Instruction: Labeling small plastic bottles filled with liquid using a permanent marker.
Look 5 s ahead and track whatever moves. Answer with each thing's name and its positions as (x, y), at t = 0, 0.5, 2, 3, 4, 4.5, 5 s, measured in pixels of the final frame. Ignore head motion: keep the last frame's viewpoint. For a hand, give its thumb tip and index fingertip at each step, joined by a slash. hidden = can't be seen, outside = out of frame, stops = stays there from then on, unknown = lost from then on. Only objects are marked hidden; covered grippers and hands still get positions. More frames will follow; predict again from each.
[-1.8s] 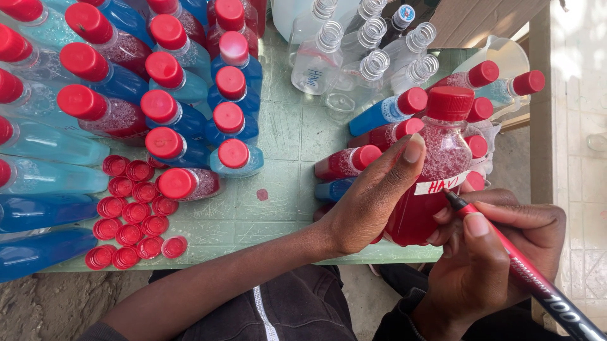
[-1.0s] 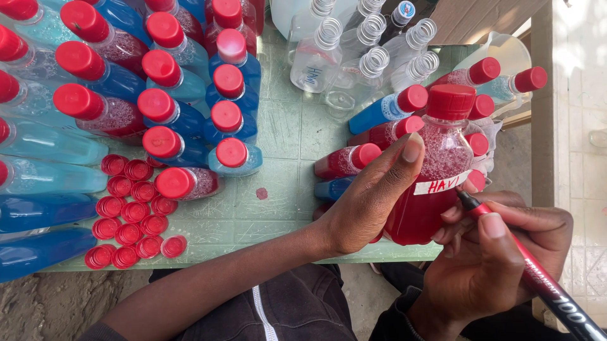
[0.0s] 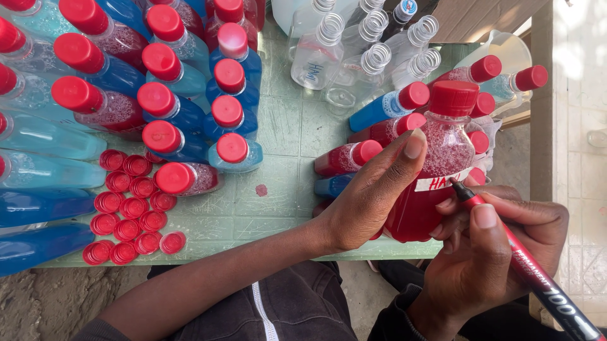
red and black permanent marker: (525, 262) (537, 268) (527, 266) (531, 261) (525, 265) stops
left hand: (418, 143)/(424, 174) (416, 142)/(418, 174) (415, 145)/(430, 175) (418, 145)/(452, 169) (417, 144)/(459, 167) (417, 145)/(461, 173) (419, 147)/(465, 171)
right hand: (485, 212)/(489, 208) (499, 220)/(504, 224) (486, 219)/(498, 219) (499, 215)/(504, 222) (489, 222)/(498, 224) (482, 226)/(494, 227) (489, 220)/(494, 222)

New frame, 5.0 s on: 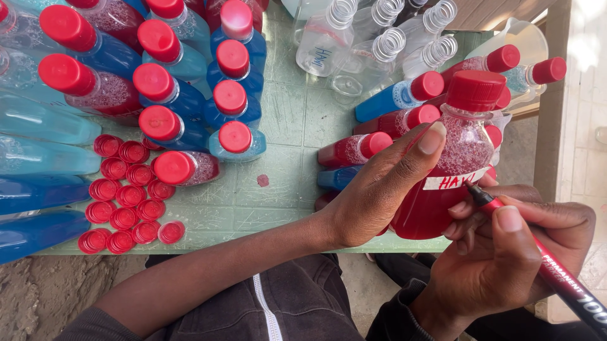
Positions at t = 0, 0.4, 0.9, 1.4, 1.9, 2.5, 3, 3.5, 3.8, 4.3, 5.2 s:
red-liquid bottle with red cap and white HAWI label: (448, 165) (448, 165) (448, 164) (449, 164) (448, 165) (446, 168) (391, 157) (269, 241) (216, 248) (245, 199) (220, 180)
red and black permanent marker: (543, 258) (543, 256) (553, 266) (548, 257) (551, 264) (559, 258) (566, 254) (372, 241) (322, 248) (312, 229) (284, 206)
small red-liquid bottle with red cap: (186, 168) (186, 168) (186, 168) (186, 168) (186, 168) (186, 168) (186, 168) (186, 168) (186, 168) (186, 168) (160, 165)
left hand: (439, 134)/(484, 161) (438, 134)/(471, 162) (440, 135)/(481, 166) (437, 135)/(454, 170) (436, 136)/(449, 169) (425, 138)/(454, 131) (419, 235)/(445, 135) (280, 276)/(289, 205) (170, 255)/(151, 194) (199, 187)/(141, 155) (186, 184)/(136, 153)
right hand: (508, 213)/(511, 215) (511, 210)/(514, 215) (522, 221)/(530, 221) (520, 210)/(522, 214) (513, 214)/(520, 219) (557, 245)/(551, 222) (505, 243)/(477, 189) (289, 241)/(311, 190) (244, 240)/(273, 208) (250, 200)/(282, 174) (226, 186)/(264, 169)

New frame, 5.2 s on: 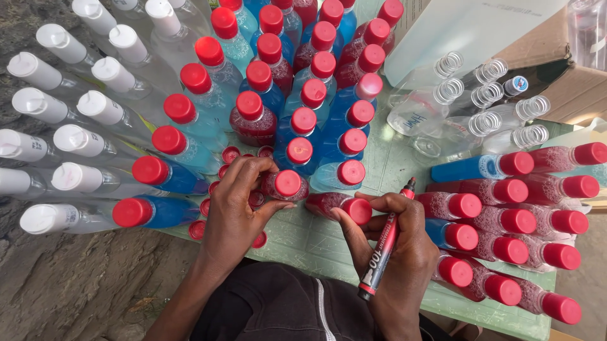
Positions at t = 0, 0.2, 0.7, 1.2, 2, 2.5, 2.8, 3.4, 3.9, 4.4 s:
red and black permanent marker: (387, 241) (384, 231) (376, 236) (395, 250) (453, 150) (515, 45) outside outside outside (382, 15)
left hand: (299, 205)/(275, 172) (300, 202)/(279, 171) (300, 205)/(281, 172) (303, 223)/(279, 160) (357, 226)/(363, 167) (349, 226)/(355, 176) (342, 218)/(348, 176) (344, 213)/(348, 174) (346, 220)/(348, 173) (348, 220)/(352, 174)
right hand: (338, 214)/(378, 207) (336, 209)/(376, 201) (327, 210)/(370, 203) (343, 234)/(380, 208) (510, 304)/(495, 249) (441, 48)/(432, 18) (388, 12)/outside (368, 8)/outside outside (401, 19)/(384, 8)

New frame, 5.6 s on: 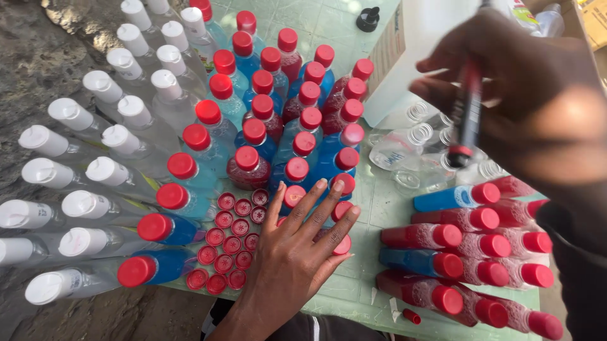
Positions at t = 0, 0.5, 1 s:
left hand: (347, 252)/(359, 207) (359, 255)/(364, 221) (462, 288)/(466, 247)

